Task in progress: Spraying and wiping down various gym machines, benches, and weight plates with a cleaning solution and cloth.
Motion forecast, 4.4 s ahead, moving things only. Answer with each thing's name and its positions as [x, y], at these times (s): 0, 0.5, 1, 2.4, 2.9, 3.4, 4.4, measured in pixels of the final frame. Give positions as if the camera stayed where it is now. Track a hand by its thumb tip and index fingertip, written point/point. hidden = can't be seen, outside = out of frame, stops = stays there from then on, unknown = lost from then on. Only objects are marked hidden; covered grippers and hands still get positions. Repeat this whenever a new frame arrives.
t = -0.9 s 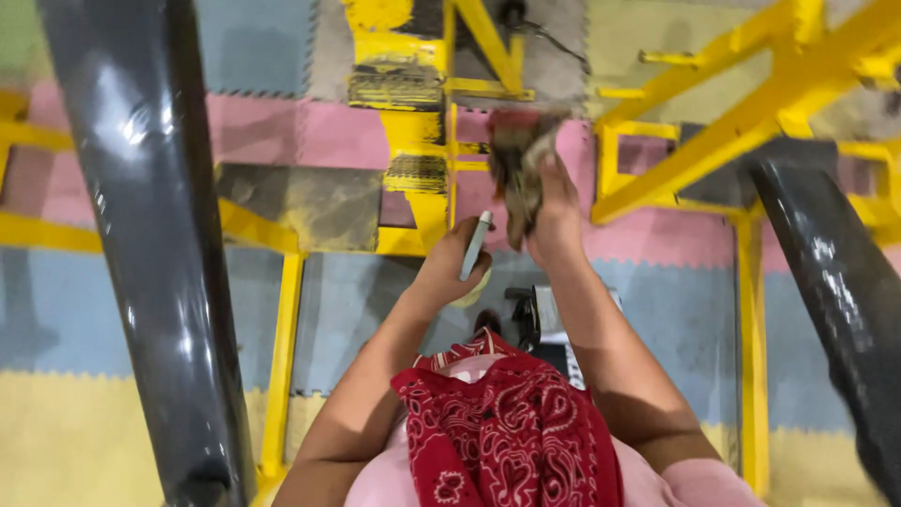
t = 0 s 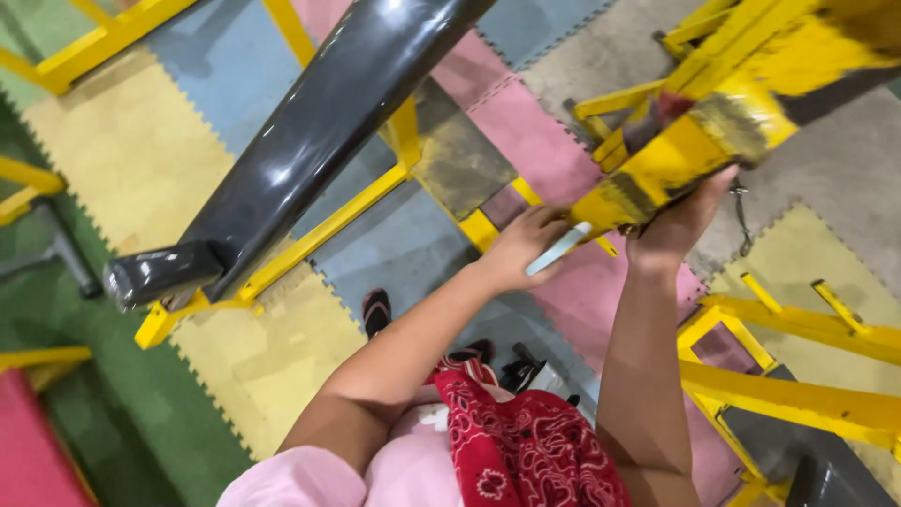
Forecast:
spray bottle with light blue trigger head: [555, 252] [524, 258] [314, 304] outside outside outside outside
multicolored cleaning cloth: [659, 124] [582, 242] [310, 279] outside outside outside outside
left hand: [558, 263]/[568, 227] [528, 271]/[533, 232] [316, 319]/[311, 299] outside outside outside outside
right hand: [736, 168]/[707, 121] [620, 235]/[595, 211] [328, 253]/[305, 253] outside outside outside outside

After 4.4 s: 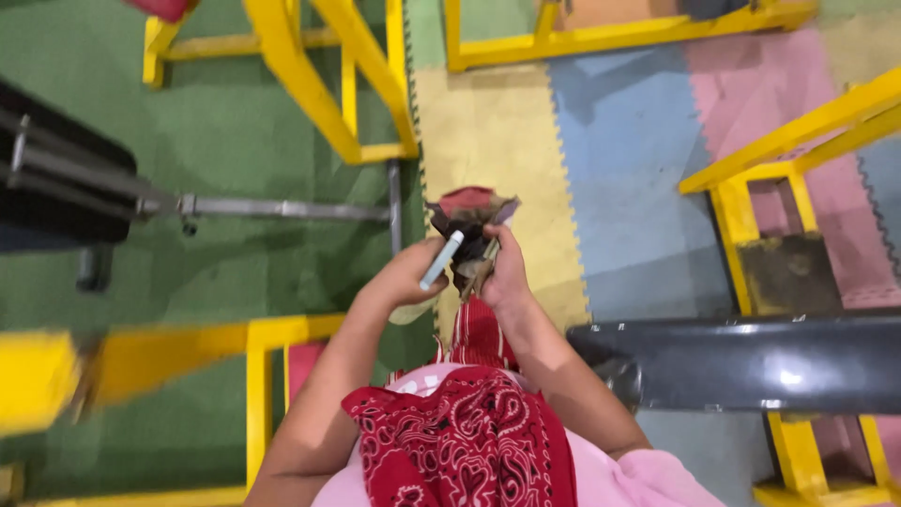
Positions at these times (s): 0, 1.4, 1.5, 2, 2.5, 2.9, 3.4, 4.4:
spray bottle with light blue trigger head: [438, 266] [508, 32] outside outside outside outside outside outside
multicolored cleaning cloth: [472, 228] [552, 104] [552, 66] outside outside outside outside outside
left hand: [442, 279]/[444, 254] [516, 43]/[541, 15] [520, 10]/outside outside outside outside outside outside
right hand: [488, 225]/[468, 236] [570, 98]/[550, 88] [572, 60]/[553, 51] outside outside outside outside outside

